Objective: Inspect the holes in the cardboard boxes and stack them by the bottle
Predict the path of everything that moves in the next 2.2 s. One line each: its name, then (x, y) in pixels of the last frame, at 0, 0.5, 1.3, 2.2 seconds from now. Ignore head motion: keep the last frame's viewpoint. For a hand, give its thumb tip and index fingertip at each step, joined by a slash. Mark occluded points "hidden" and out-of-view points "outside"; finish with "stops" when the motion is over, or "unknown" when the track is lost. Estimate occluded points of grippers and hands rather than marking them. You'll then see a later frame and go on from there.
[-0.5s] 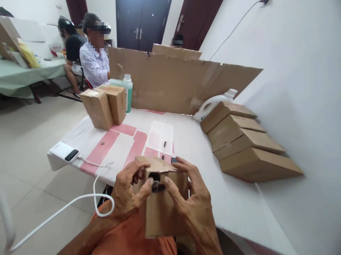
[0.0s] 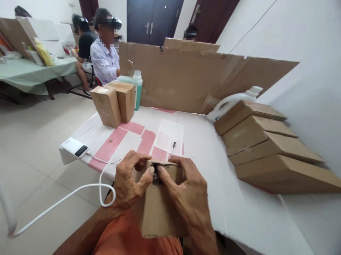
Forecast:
cardboard box with a black-edged hole: (164, 199) (154, 199) (160, 192) (165, 197)
clear and black pen: (173, 150) (173, 150) (220, 192) (215, 201)
left hand: (150, 168)/(152, 160) (140, 170)/(144, 157) (156, 185)/(151, 150) (161, 191)/(158, 154)
right hand: (159, 165)/(166, 161) (181, 154)/(181, 158) (197, 172)/(190, 168) (175, 183)/(174, 185)

